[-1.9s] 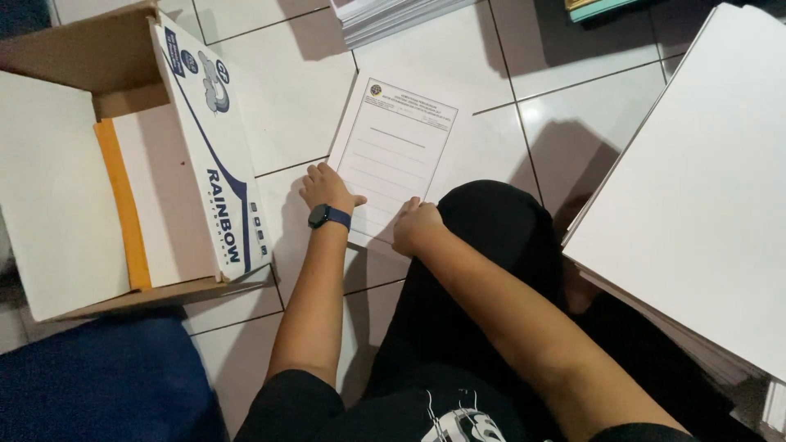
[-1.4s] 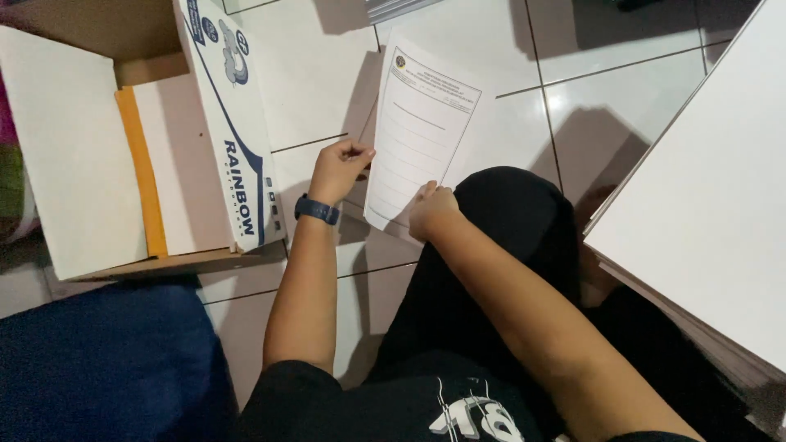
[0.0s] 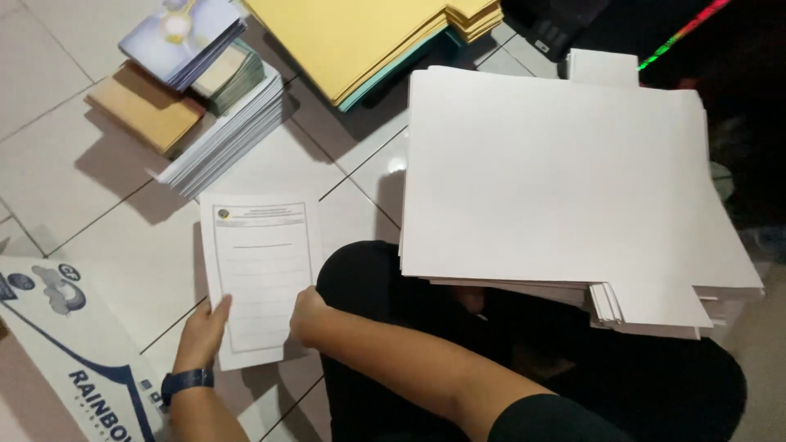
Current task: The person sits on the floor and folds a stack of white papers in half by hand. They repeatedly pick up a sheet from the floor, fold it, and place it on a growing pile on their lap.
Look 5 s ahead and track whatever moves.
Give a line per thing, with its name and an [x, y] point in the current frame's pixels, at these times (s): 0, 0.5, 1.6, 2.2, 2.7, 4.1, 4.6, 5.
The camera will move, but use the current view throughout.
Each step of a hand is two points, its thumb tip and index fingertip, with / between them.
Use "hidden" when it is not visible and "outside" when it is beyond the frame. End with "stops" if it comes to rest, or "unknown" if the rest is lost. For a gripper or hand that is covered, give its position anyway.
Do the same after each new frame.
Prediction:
white printed paper folder: [262, 277] [316, 144] [663, 198] [645, 193] [638, 192] [631, 190] stops
left hand: [221, 305]/[226, 300] [329, 287]/[292, 271] [570, 215]/[555, 177] [580, 227]/[552, 173] [579, 233]/[555, 174] [574, 235]/[552, 177] stops
right hand: [296, 331]/[286, 312] [478, 294]/[484, 233] [747, 271]/[751, 250] [727, 260]/[729, 240] [722, 262]/[721, 243] [719, 256]/[722, 241] [722, 252]/[709, 245] [724, 247]/[721, 231]

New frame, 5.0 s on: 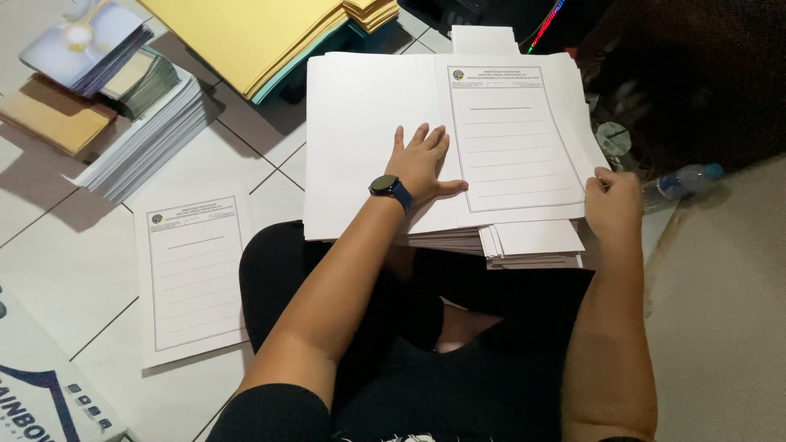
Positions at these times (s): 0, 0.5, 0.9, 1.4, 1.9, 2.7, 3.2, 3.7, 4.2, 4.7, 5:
white printed paper folder: [512, 139] [508, 141] [485, 134] [479, 131] [495, 128] [464, 136] [455, 141] [450, 148] [448, 145] [449, 145] [445, 150]
left hand: [466, 186]/[447, 136] [466, 179]/[444, 149] [518, 151]/[513, 150] [518, 144]/[519, 156] [518, 143]/[516, 149] [392, 167]/[412, 137] [457, 245]/[460, 182] [455, 244]/[456, 189] stops
right hand: [596, 180]/[596, 168] [573, 186]/[571, 154] [539, 211]/[532, 151] [515, 211]/[522, 160] [567, 177]/[591, 149] [618, 184]/[619, 155] [609, 187]/[611, 162] [602, 194]/[604, 169] [563, 195]/[579, 189] [604, 194]/[601, 161] [585, 186]/[592, 160]

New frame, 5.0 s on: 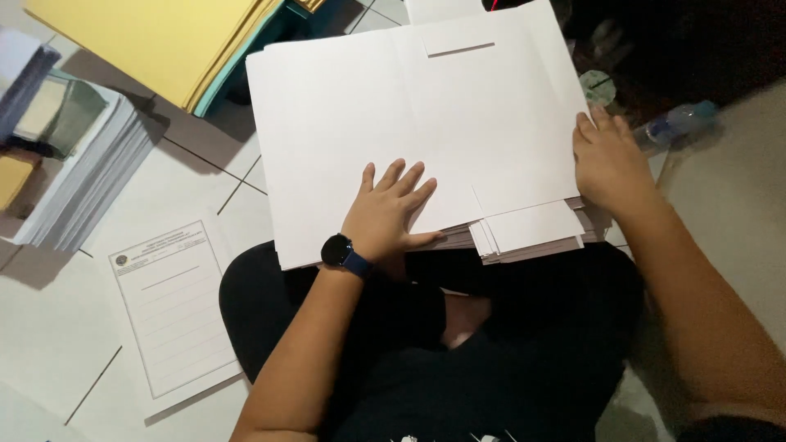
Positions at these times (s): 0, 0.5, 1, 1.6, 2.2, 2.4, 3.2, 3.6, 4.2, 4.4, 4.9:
white printed paper folder: [418, 133] [427, 142] [416, 132] [420, 123] [428, 142] [422, 149] [423, 129] stops
left hand: [441, 238]/[434, 181] [446, 236]/[436, 177] [444, 238]/[436, 181] [439, 215]/[435, 184] [434, 215]/[428, 184] [436, 212]/[429, 180] [435, 206]/[415, 161] [415, 84]/[396, 52] [421, 79]/[405, 45] [433, 160]/[422, 125] [249, 284]/[246, 270]
right hand: [575, 151]/[579, 120] [506, 52]/[518, 19] [539, 144]/[517, 159] [476, 201]/[490, 159] [426, 54]/[442, 12] [416, 44]/[420, 16] [501, 194]/[538, 148] [504, 189]/[538, 148] [507, 184]/[532, 145] [504, 181]/[522, 146] [347, 231]/[383, 177]

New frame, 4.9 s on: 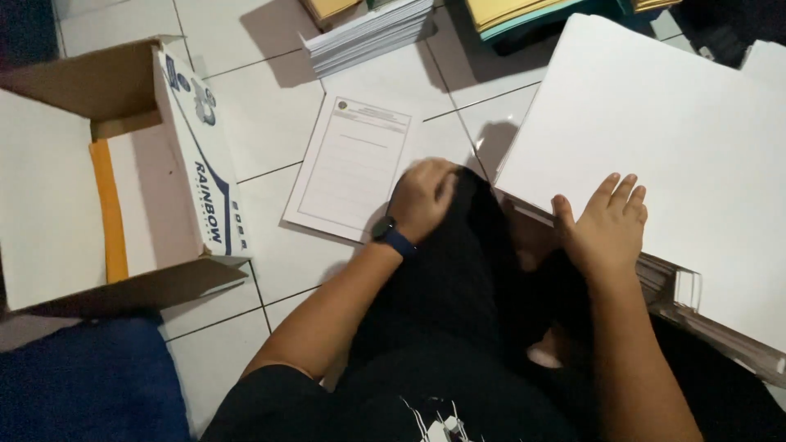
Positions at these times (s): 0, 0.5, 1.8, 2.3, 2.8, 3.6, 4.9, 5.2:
white printed paper folder: [354, 168] [364, 164] outside [773, 198] [765, 196] [771, 195] [765, 193] [763, 193]
left hand: [452, 180]/[456, 169] [337, 201]/[298, 181] [729, 152]/[729, 152] [674, 167]/[688, 148] [674, 206]/[693, 155] [668, 211]/[684, 158] stops
right hand: [559, 197]/[618, 177] [365, 238]/[375, 212] outside outside outside outside outside outside

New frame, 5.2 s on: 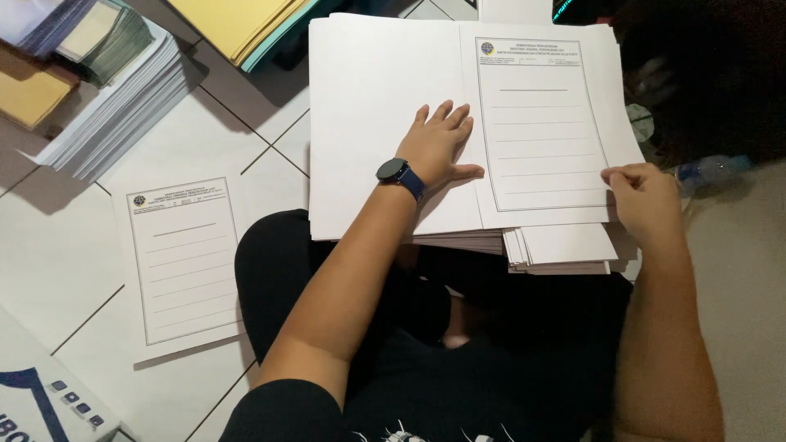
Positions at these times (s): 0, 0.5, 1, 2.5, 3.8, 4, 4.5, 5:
white printed paper folder: [540, 126] [543, 129] [540, 128] [474, 131] [482, 137] [479, 134] stops
left hand: [481, 175]/[471, 124] [483, 172]/[470, 122] [451, 146]/[469, 119] [443, 124]/[441, 88] [476, 126]/[473, 91] stops
right hand: [621, 175]/[610, 176] [633, 169]/[632, 153] [620, 128]/[595, 119] [450, 148]/[462, 106] [519, 214]/[532, 201] [516, 208]/[535, 203] [513, 200]/[535, 203] [540, 195]/[544, 185]

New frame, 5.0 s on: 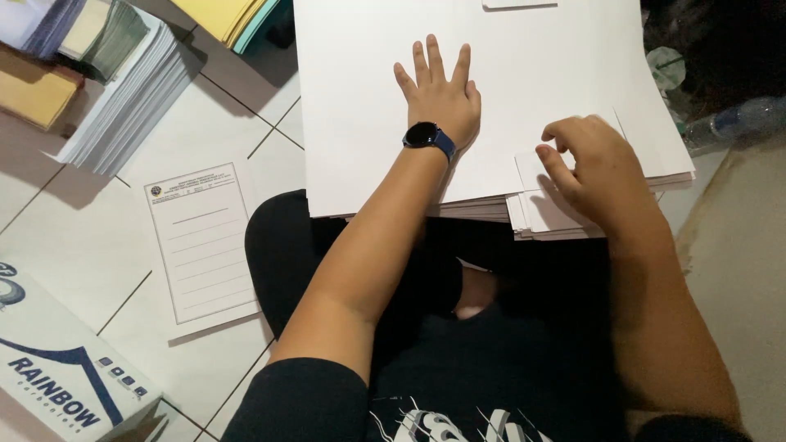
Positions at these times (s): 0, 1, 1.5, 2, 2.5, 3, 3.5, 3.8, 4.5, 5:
left hand: [470, 84]/[465, 45] [472, 83]/[465, 44] [473, 83]/[467, 43] [476, 88]/[468, 46] [476, 85]/[466, 43] [476, 83]/[468, 43] [477, 87]/[457, 46] [477, 86]/[457, 45] [476, 85]/[461, 43] [489, 162]/[481, 120]
right hand: [541, 150]/[546, 139] [529, 155]/[544, 156] [555, 170]/[568, 151] [585, 130]/[623, 83] [567, 14]/outside [535, 171]/[566, 121] [481, 59]/[530, 17] outside [569, 74]/[612, 35] [574, 135]/[626, 96]

